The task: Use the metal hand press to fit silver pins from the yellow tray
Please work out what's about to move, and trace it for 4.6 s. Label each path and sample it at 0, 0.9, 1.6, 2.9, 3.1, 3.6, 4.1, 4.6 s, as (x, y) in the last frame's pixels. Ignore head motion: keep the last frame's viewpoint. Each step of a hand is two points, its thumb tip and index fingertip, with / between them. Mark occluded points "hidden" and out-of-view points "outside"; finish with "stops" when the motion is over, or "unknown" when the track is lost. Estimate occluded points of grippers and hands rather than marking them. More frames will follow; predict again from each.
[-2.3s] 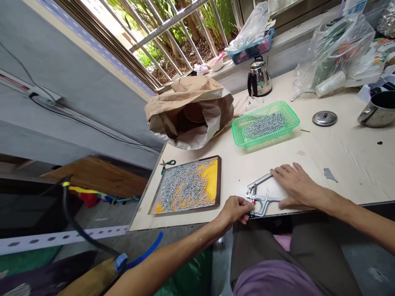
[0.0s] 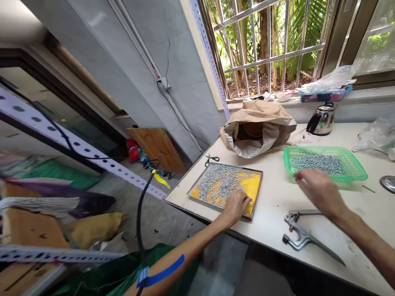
metal hand press pliers: (304, 233) (304, 234) (303, 239) (299, 240) (309, 243) (313, 235) (295, 230) (299, 223)
small silver pin: hidden (257, 203) (285, 241) hidden hidden hidden (284, 234) hidden
left hand: (247, 199)/(246, 205) (257, 207)/(260, 207) (293, 247)/(283, 247) (293, 244)/(291, 235) (313, 256)/(316, 227) (315, 241)/(312, 232) (332, 271)/(334, 258) (243, 195)/(243, 198)
right hand: (296, 182)/(290, 182) (323, 245)/(320, 257) (331, 250)/(322, 258) (313, 249)/(305, 216) (318, 252)/(310, 218) (322, 241)/(321, 233) (312, 215)/(308, 216) (276, 217)/(276, 223)

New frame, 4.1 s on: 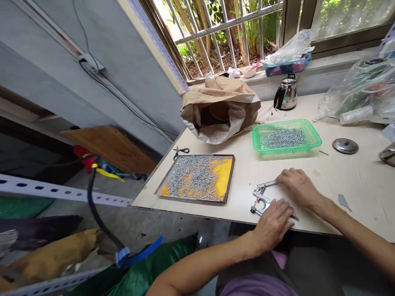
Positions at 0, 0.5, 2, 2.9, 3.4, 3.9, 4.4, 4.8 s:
metal hand press pliers: (265, 199) (268, 193) (266, 203) (267, 205) (266, 205) (267, 205) (270, 206) (283, 206)
left hand: (293, 224)/(296, 213) (216, 179)/(217, 181) (259, 208)/(255, 213) (258, 211)/(254, 216) (259, 212)/(251, 219) (259, 212)/(250, 220) (262, 210)/(261, 202) (282, 213)/(285, 193)
right hand: (279, 183)/(276, 185) (248, 192)/(249, 197) (288, 209)/(279, 214) (288, 209)/(281, 217) (280, 216)/(276, 191) (280, 213)/(278, 187) (282, 212)/(281, 194) (292, 213)/(289, 196)

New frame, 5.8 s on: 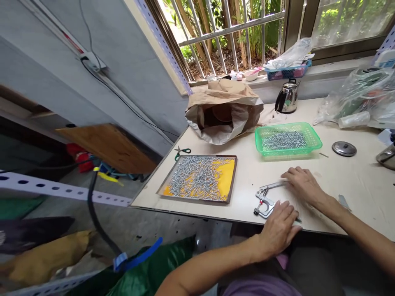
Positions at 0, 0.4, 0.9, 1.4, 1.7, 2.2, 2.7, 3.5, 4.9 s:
metal hand press pliers: (269, 201) (269, 196) (268, 201) (271, 201) (271, 201) (271, 202) (270, 205) (270, 205) (283, 199)
small silver pin: hidden hidden hidden (232, 175) (251, 202) (259, 205) (258, 214) (260, 213) hidden
left hand: (301, 227)/(300, 214) (299, 229)/(301, 214) (218, 173)/(219, 177) (231, 175)/(231, 178) (251, 203)/(251, 208) (265, 203)/(258, 208) (263, 214)/(255, 218) (265, 212)/(253, 217) (283, 206)/(281, 200)
right hand: (283, 182)/(280, 182) (248, 192)/(248, 197) (275, 182)/(272, 180) (286, 205)/(285, 213) (291, 206)/(287, 214) (293, 207)/(286, 214) (294, 212)/(285, 217) (285, 211)/(282, 211) (293, 203)/(292, 203)

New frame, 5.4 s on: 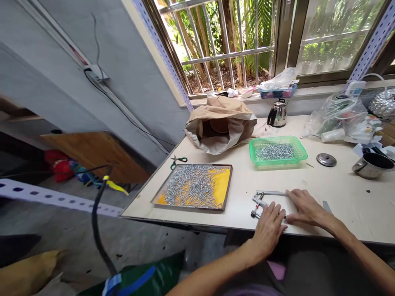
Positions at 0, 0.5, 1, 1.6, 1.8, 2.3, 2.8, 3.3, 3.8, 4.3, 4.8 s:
metal hand press pliers: (265, 204) (266, 204) (268, 200) (264, 200) (264, 200) (266, 201) (266, 201) (264, 211) (264, 211) (269, 208) (277, 207)
small silver pin: (256, 210) (256, 210) (262, 180) (270, 144) hidden hidden hidden hidden hidden hidden hidden
small silver pin: hidden hidden hidden hidden hidden hidden (255, 208) (256, 218) (255, 220) hidden hidden
left hand: (284, 223)/(286, 210) (293, 237)/(286, 211) (295, 245)/(285, 218) (222, 170)/(223, 173) (222, 170)/(222, 174) (223, 176)/(226, 178) (255, 208)/(254, 212) (262, 218)/(253, 224) (262, 218)/(255, 225) (267, 216)/(266, 200) (279, 215)/(280, 204)
right hand: (286, 214)/(282, 192) (281, 186)/(279, 188) (247, 202)/(248, 205) (270, 146)/(267, 150) (274, 185)/(272, 188) (279, 204)/(278, 211) (281, 203)/(279, 209) (277, 214)/(276, 211) (274, 218)/(269, 191) (276, 216)/(272, 199) (287, 211)/(283, 205)

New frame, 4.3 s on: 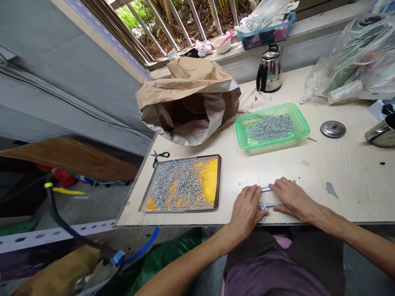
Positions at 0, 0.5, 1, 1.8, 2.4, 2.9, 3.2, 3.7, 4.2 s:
metal hand press pliers: (265, 201) (275, 199) (263, 190) (259, 192) (260, 203) (265, 202) stops
left hand: (265, 208)/(262, 191) (278, 204)/(279, 192) (279, 204)/(281, 190) (242, 213)/(245, 210) (210, 173)/(213, 175) (253, 208)/(253, 210) (257, 210)/(254, 214) (260, 211)/(254, 218) (262, 212)/(252, 220)
right hand: (275, 205)/(269, 189) (286, 199)/(281, 194) (284, 193)/(280, 181) (244, 199)/(244, 206) (273, 189)/(271, 192) (282, 204)/(281, 212) (286, 205)/(282, 214) (286, 206)/(281, 213) (278, 208)/(274, 194)

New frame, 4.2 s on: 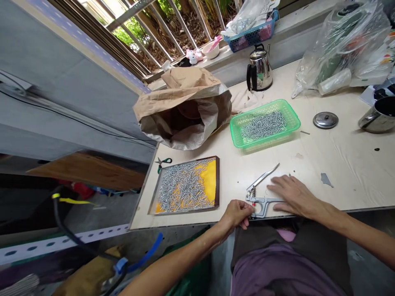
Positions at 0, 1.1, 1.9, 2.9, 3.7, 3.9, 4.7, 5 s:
metal hand press pliers: (262, 198) (272, 194) (261, 189) (254, 187) (257, 187) (258, 189) (259, 199) (259, 199)
small silver pin: (254, 208) hidden (251, 197) (228, 153) hidden hidden hidden hidden
small silver pin: hidden hidden hidden hidden (227, 179) (244, 193) (251, 208) (251, 208)
left hand: (260, 207)/(251, 215) (273, 202)/(273, 182) (277, 200)/(283, 189) (261, 195)/(264, 190) (222, 180)/(225, 179) (246, 194)/(245, 195) (257, 208)/(251, 212) (257, 208)/(252, 211)
right hand: (275, 202)/(270, 188) (280, 202)/(272, 184) (282, 185)/(280, 176) (230, 154)/(230, 155) (276, 190)/(276, 197) (279, 192)/(275, 199) (277, 199)/(273, 197) (276, 203)/(265, 176)

